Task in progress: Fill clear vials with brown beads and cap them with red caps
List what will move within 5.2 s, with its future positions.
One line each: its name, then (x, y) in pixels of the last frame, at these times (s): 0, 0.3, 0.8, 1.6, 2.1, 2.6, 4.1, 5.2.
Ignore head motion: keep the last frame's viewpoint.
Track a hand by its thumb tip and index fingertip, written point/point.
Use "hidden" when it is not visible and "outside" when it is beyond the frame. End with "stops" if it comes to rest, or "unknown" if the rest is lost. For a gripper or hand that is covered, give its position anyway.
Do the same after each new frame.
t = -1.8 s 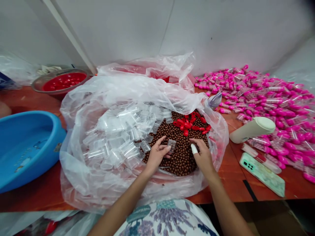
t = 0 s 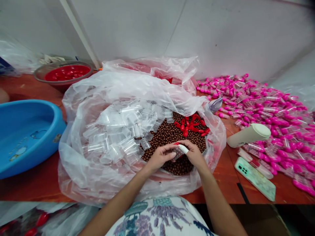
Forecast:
clear plastic vial: (177, 152) (174, 147) (174, 150) (173, 155) (171, 156) (170, 158) (171, 163) hidden
red flip-top cap: (178, 144) (182, 147) (188, 150) (178, 151) (176, 151) (173, 152) (175, 155) hidden
left hand: (176, 154)/(179, 147) (172, 148)/(174, 140) (172, 152)/(174, 143) (173, 158)/(173, 149) (171, 157)/(172, 148) (170, 159)/(172, 150) (170, 156)/(170, 148) (149, 150)/(156, 143)
right hand: (179, 148)/(178, 144) (191, 140)/(188, 138) (192, 143)/(190, 137) (180, 149)/(176, 148) (186, 146)/(175, 147) (177, 161)/(173, 149) (170, 169)/(174, 150) (187, 159)/(188, 146)

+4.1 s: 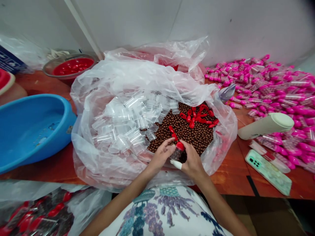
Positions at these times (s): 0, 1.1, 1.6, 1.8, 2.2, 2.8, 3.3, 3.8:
red flip-top cap: (181, 146) hidden (205, 144) stops
red flip-top cap: (174, 134) (174, 134) (192, 130) (212, 136) (216, 141) (203, 134) (188, 132) (182, 137)
clear plastic vial: hidden (155, 132) (167, 141) (173, 138) (177, 133) (179, 136) (181, 141) (178, 144)
left hand: (175, 147)/(176, 139) (154, 141)/(161, 134) (168, 142)/(171, 136) (175, 139)/(177, 134) (182, 135)/(180, 129) (181, 136)/(180, 130) (181, 144)/(182, 135) (181, 146)/(182, 139)
right hand: (175, 159)/(180, 141) (193, 150)/(194, 138) (187, 136)/(188, 126) (203, 143)/(204, 136) (204, 147)/(204, 141) (199, 140)/(198, 133) (190, 137)/(188, 130) (188, 145)/(183, 136)

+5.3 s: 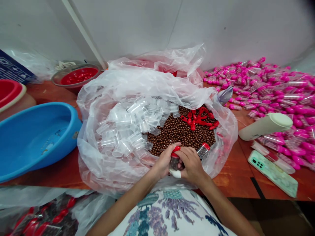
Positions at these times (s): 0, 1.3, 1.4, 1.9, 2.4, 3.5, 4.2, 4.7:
red flip-top cap: (176, 153) (189, 155) stops
clear plastic vial: (174, 163) (189, 163) stops
clear plastic vial: hidden (156, 132) (155, 131) (165, 137) (180, 137) (185, 144) (184, 146) (182, 148)
red flip-top cap: hidden hidden hidden (190, 123) (208, 136) (193, 136) (186, 140) (182, 143)
left hand: (176, 145)/(182, 143) (161, 137)/(159, 129) (157, 135)/(155, 126) (166, 139)/(168, 132) (183, 140)/(184, 134) (185, 148)/(185, 139) (183, 151)/(183, 141) (183, 152)/(184, 144)
right hand: (177, 166)/(173, 153) (190, 171)/(191, 149) (192, 169)/(192, 148) (192, 126)/(192, 119) (207, 142)/(207, 136) (198, 141)/(195, 134) (193, 142)/(189, 137) (189, 147)/(184, 140)

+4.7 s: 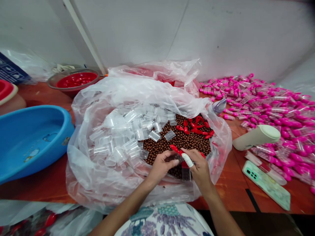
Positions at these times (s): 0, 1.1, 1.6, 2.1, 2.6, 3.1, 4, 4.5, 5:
clear plastic vial: (179, 158) (178, 159) (180, 160) (180, 161) (177, 160) (177, 165) (168, 171) (174, 170) (177, 176)
red flip-top cap: (179, 152) (177, 153) (179, 153) (181, 155) (178, 153) (179, 158) (169, 162) (175, 160) (177, 167)
clear plastic vial: (170, 136) (170, 136) (170, 136) (170, 136) (170, 136) (170, 136) (170, 136) (170, 136) (173, 145)
left hand: (180, 162)/(181, 153) (180, 163)/(181, 155) (181, 165)/(182, 157) (181, 164)/(182, 157) (179, 162)/(179, 155) (167, 149)/(178, 153) (170, 154)/(178, 158) (173, 151)/(177, 150) (173, 146)/(175, 145)
right hand: (187, 157)/(181, 150) (186, 160)/(181, 151) (186, 158)/(183, 152) (187, 159)/(183, 152) (184, 163)/(181, 153) (177, 171)/(181, 155) (171, 177)/(171, 157) (176, 178)/(177, 159) (184, 180)/(182, 160)

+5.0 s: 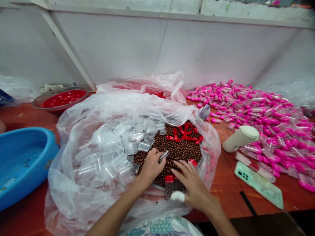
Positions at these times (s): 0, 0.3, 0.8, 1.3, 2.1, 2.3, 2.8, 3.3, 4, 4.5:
clear plastic vial: (163, 156) (164, 158) (171, 150) (172, 149) (171, 159) (171, 161) (167, 161) (169, 157) (172, 160) (171, 163)
red flip-top cap: (173, 138) (172, 138) (188, 140) (194, 152) (186, 153) (181, 152) (183, 151) (186, 156) (180, 153) (174, 157)
left hand: (163, 157)/(166, 156) (163, 159)/(164, 154) (170, 152)/(171, 149) (172, 151)/(172, 147) (170, 164)/(172, 156) (169, 166)/(171, 158) (167, 166)/(168, 158) (170, 159)/(171, 155) (170, 164)/(171, 156) (169, 168)/(170, 159)
right hand: (176, 193)/(173, 170) (179, 144)/(172, 137) (189, 146)/(190, 139) (194, 155)/(195, 148) (188, 153)/(186, 144) (183, 156)/(181, 148) (187, 155)/(185, 147) (190, 160)/(187, 153) (185, 157)/(181, 150) (172, 171)/(174, 153)

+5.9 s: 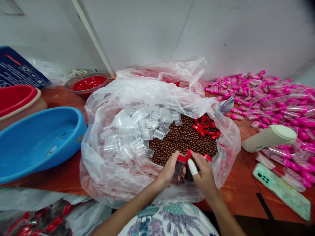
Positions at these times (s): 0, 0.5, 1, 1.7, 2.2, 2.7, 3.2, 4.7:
clear plastic vial: (180, 167) (180, 168) (181, 167) (182, 181) stops
red flip-top cap: (182, 159) (182, 158) (184, 158) (183, 171) (183, 171) (183, 171) (183, 171) hidden
clear plastic vial: hidden hidden hidden (174, 146) (179, 143) (187, 143) (186, 148) (180, 159)
red flip-top cap: hidden hidden hidden (199, 129) (202, 139) (213, 142) (203, 147) (185, 153)
left hand: (177, 151)/(187, 164) (177, 150)/(184, 170) unknown
right hand: (191, 163)/(188, 151) (178, 173)/(183, 153) (181, 174)/(184, 154) (203, 139)/(199, 133) (209, 145)/(205, 141) (217, 151)/(218, 144) (206, 153)/(204, 143) (179, 168)/(184, 151)

